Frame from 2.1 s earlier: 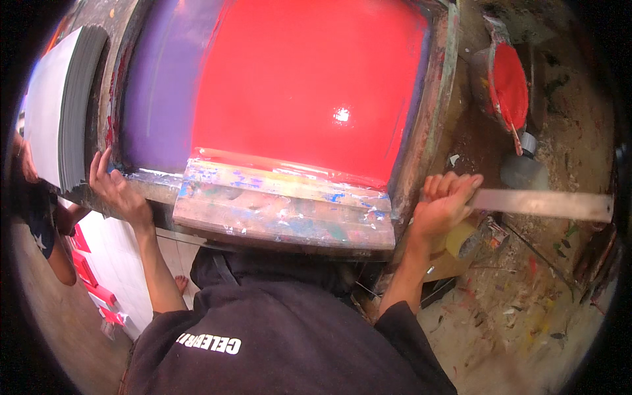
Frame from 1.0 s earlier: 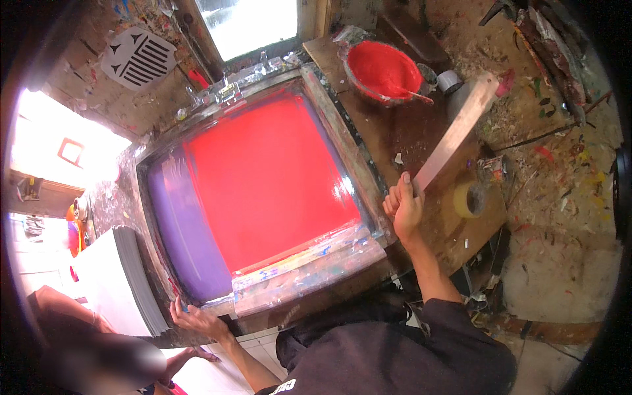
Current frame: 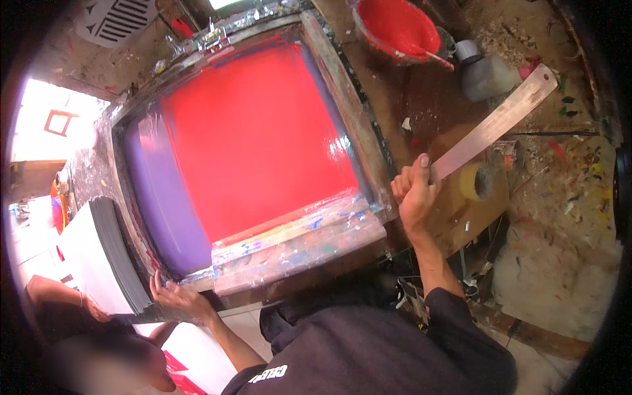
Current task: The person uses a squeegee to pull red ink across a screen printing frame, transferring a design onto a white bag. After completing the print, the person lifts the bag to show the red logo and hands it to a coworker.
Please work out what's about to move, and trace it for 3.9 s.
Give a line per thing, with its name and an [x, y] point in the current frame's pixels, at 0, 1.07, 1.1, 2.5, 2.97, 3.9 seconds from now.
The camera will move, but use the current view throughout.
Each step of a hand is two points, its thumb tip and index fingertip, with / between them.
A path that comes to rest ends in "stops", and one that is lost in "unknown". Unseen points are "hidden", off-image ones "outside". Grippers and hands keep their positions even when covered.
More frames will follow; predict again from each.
long metal ruler: [486, 133] [484, 133] [486, 138] [472, 92] [470, 109] [439, 65]
right hand: [424, 152]/[416, 182] [422, 158]/[418, 186] [423, 157]/[419, 186] [415, 116]/[413, 150] [416, 142]/[416, 174] [402, 105]/[406, 138]

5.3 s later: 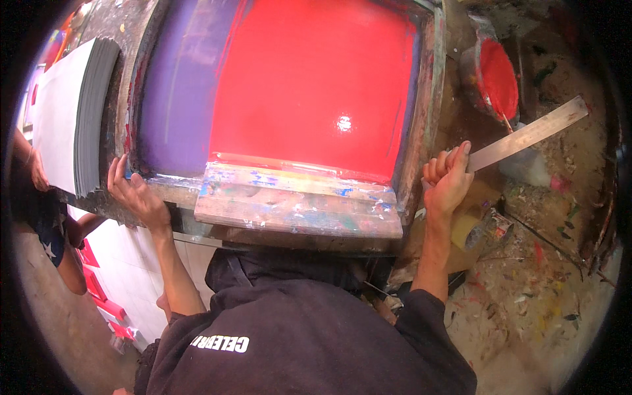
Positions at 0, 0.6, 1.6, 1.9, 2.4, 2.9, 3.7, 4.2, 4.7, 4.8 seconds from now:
long metal ruler: [515, 142] [504, 123] [508, 171] [524, 178] [517, 142] [516, 146] [512, 188] [521, 192] [519, 153] [519, 154]
right hand: [469, 143]/[454, 169] [464, 132]/[451, 161] [453, 175]/[439, 202] [479, 168]/[460, 192] [470, 141]/[454, 167] [464, 144]/[449, 168] [458, 177]/[441, 202] [479, 175]/[458, 198] [471, 148]/[455, 171] [467, 149]/[452, 175]

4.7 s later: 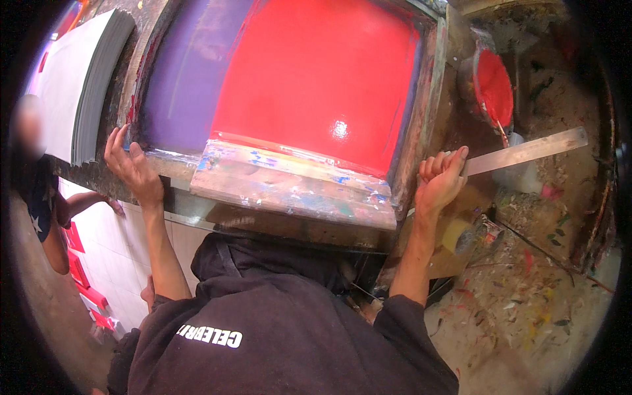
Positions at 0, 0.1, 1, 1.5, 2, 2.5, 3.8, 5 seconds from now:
long metal ruler: [512, 155] [512, 157] [498, 186] [514, 189] [515, 157] [507, 201] [507, 188] [519, 188]
right hand: [467, 149]/[449, 171] [463, 150]/[447, 174] [451, 187]/[433, 210] [475, 176]/[451, 196] [469, 148]/[450, 171] [455, 186]/[435, 208] [487, 155]/[468, 146] [481, 143]/[459, 160]

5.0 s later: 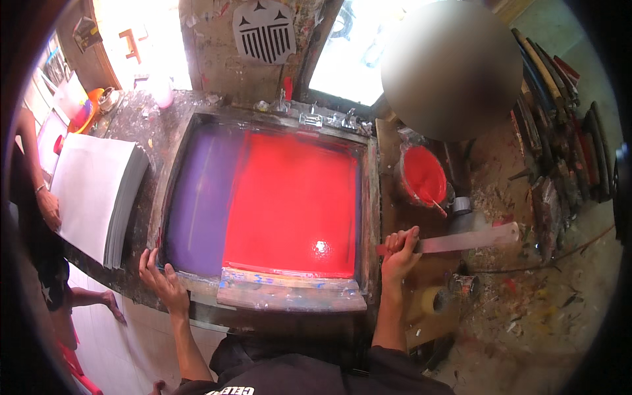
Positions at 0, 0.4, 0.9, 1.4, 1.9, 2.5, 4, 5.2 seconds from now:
long metal ruler: [455, 242] [436, 208] [366, 233] [360, 217] [362, 211] [380, 200] [364, 179] [365, 184]
right hand: [413, 228]/[402, 246] [399, 230]/[392, 234] [381, 268]/[382, 254] [382, 249]/[381, 236] [380, 244]/[380, 230] [387, 230]/[387, 221] [380, 207]/[381, 193] [383, 213]/[382, 197]

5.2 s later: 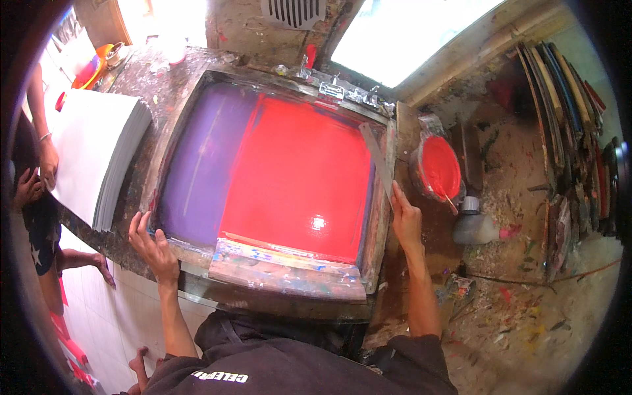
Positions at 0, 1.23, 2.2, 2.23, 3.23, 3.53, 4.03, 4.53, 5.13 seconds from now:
long metal ruler: [379, 165] [383, 171] [398, 160] [397, 156] [420, 163] [413, 190] [400, 164] [411, 140] [387, 134]
right hand: [393, 198]/[395, 182] [394, 208]/[396, 193] [393, 180]/[407, 180] [393, 180]/[407, 180] [405, 193]/[415, 192] [405, 192]/[411, 187] [401, 193]/[411, 183] [405, 150]/[405, 143] [387, 150]/[393, 140]

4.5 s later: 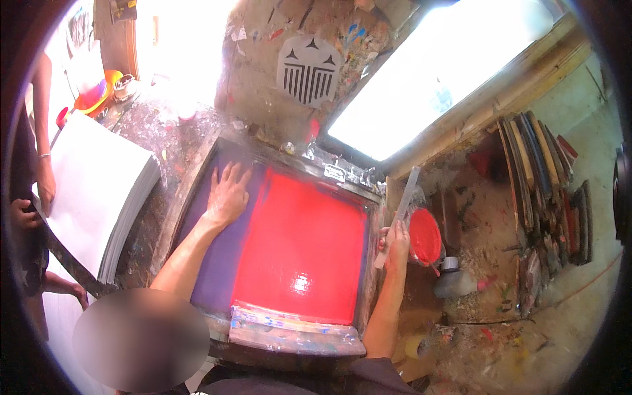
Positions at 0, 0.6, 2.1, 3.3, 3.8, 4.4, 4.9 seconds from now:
long metal ruler: [400, 215] [379, 210] [382, 211] [390, 207] [384, 206] [400, 201] [387, 211]
right hand: [395, 224]/[394, 217] [379, 225]/[383, 214] [382, 226]/[389, 213] [390, 225]/[390, 217] [387, 224]/[387, 216] stops

